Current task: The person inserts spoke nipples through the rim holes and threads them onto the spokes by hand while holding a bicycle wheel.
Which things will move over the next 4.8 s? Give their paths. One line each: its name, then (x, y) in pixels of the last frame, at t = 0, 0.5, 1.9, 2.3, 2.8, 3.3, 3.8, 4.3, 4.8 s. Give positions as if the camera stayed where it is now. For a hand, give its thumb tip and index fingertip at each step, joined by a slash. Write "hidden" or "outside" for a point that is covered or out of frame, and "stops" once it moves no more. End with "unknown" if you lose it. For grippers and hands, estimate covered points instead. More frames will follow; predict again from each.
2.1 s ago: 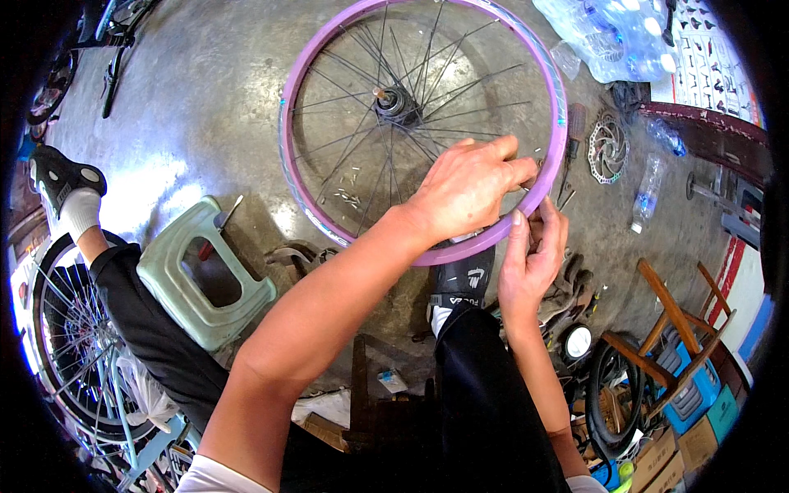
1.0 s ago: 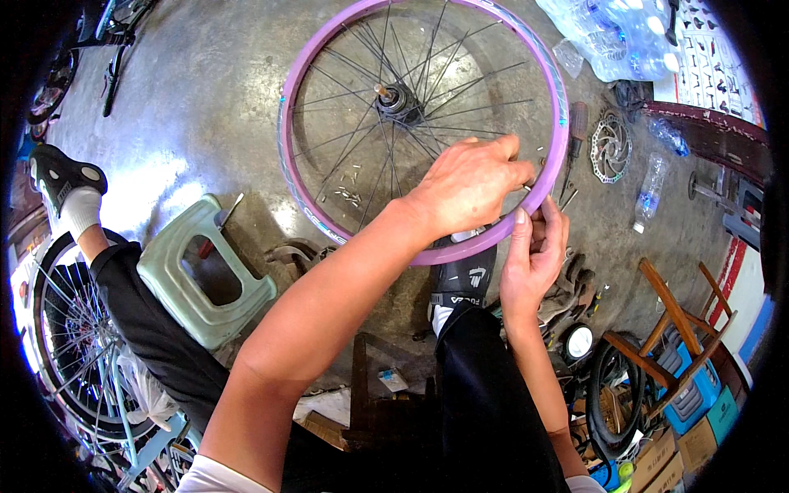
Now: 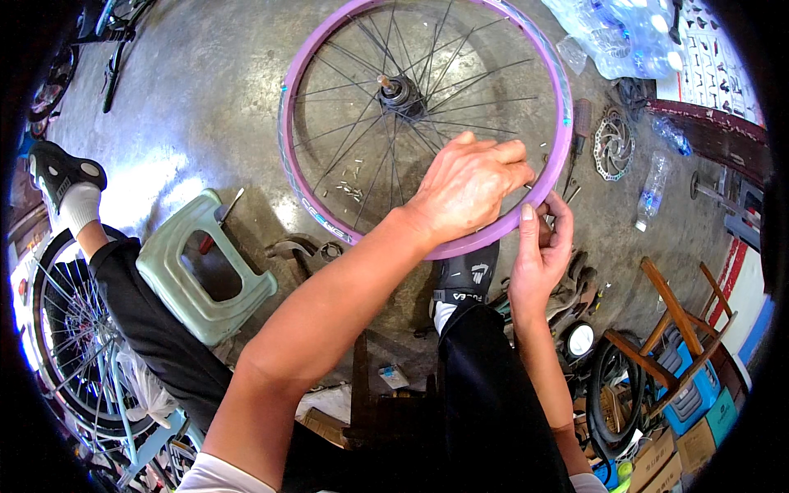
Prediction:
purple-rimmed bicycle wheel: (415, 108) (411, 102) (424, 100) stops
left hand: (506, 186)/(521, 179) (506, 195)/(522, 170) (324, 207)/(319, 200) (307, 197)/(313, 196) (312, 196)/(329, 188) (311, 194)/(332, 190) (275, 134)/(298, 139) (281, 142)/(292, 151) (285, 143)/(296, 160)
right hand: (527, 208)/(542, 191) (535, 204)/(549, 188) (537, 211)/(523, 198) (535, 219)/(518, 202) (533, 216)/(517, 202) (530, 216)/(514, 202) (528, 215)/(515, 203) (534, 210)/(517, 202) (537, 205)/(511, 207)

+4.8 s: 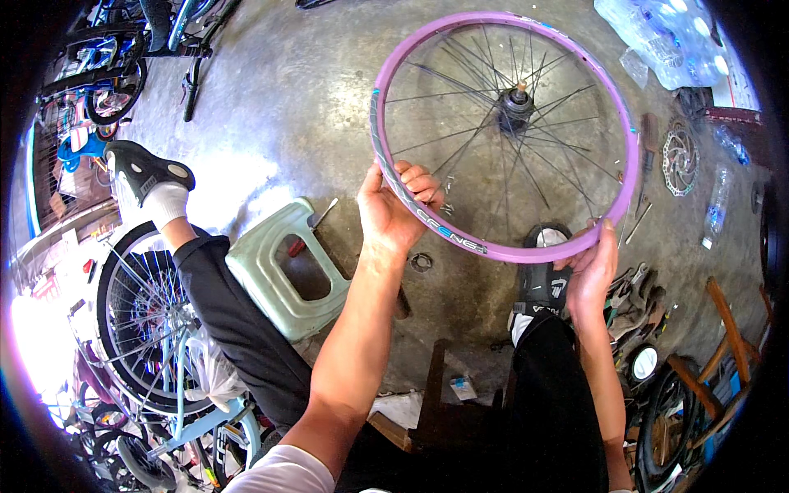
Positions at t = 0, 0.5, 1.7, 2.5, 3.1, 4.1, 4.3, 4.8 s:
left hand: (382, 159)/(393, 176) (382, 159)/(390, 180) (390, 128)/(369, 111) (390, 132)/(376, 105) (389, 134)/(374, 112) stops
right hand: (611, 223)/(588, 224) (612, 224)/(587, 225) (611, 222)/(588, 221) (609, 223)/(588, 224) (626, 228)/(601, 244) (406, 107)/(398, 107) stops

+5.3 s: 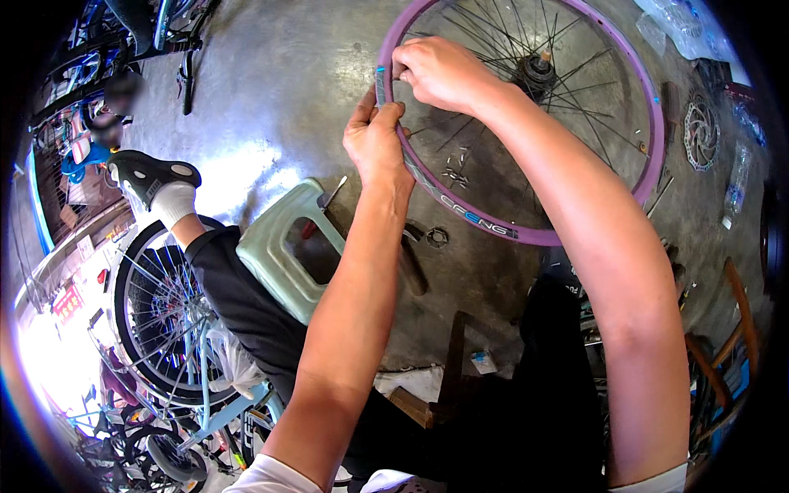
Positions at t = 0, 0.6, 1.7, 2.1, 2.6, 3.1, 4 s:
left hand: (397, 105)/(382, 88) (395, 106)/(376, 88) (392, 107)/(385, 98) (373, 135)/(380, 128) (412, 205)/(432, 211) (426, 223)/(433, 217) (578, 223)/(579, 245)
right hand: (413, 75)/(409, 70) (409, 74)/(407, 71) (439, 131)/(434, 128) (622, 182)/(624, 168) (651, 202)/(640, 187) (629, 214)/(617, 210) (585, 249)/(597, 237)

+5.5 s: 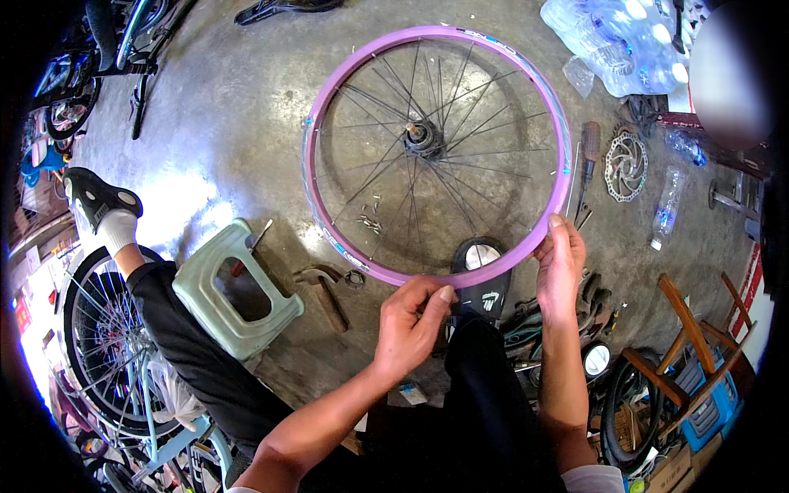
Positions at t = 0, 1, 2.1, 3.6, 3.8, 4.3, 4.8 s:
left hand: (448, 290)/(449, 297) (476, 138)/(490, 143) (386, 48)/(381, 69) (460, 125)/(459, 116) (459, 119)/(460, 107) (472, 136)/(479, 123) (498, 181)/(498, 172)
right hand: (557, 216)/(544, 217) (543, 233)/(534, 231) (543, 237)/(526, 234) stops

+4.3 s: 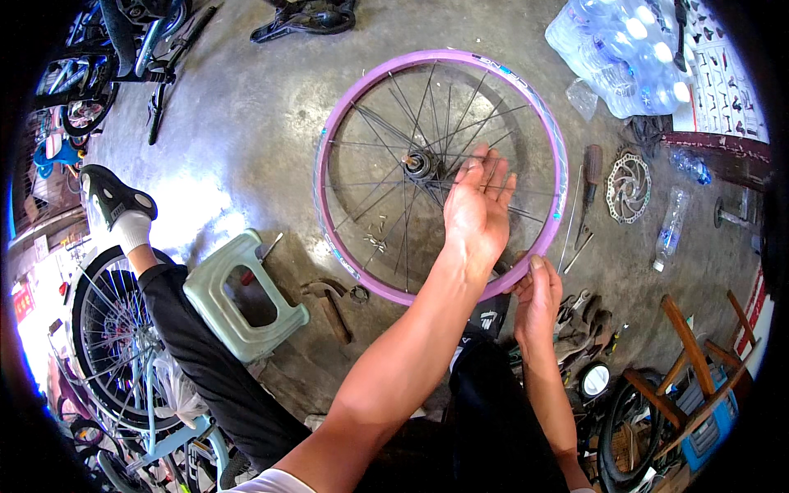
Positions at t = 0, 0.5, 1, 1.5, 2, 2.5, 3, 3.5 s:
small silver spoke nipple: hidden hidden (543, 264) hidden hidden hidden (562, 267) hidden
left hand: (473, 160)/(482, 147) (497, 205)/(498, 196) (472, 196)/(494, 203) (502, 199)/(508, 203) (516, 189)/(510, 165) (531, 193)/(542, 209) (529, 202)/(538, 221) (530, 207)/(539, 225)
right hand: (538, 257)/(522, 256) (539, 256)/(524, 256) (562, 257)/(543, 248) (555, 250)/(540, 246) (554, 249)/(542, 249) (565, 259)/(555, 250) (571, 267)/(572, 259) (547, 265)/(551, 259)

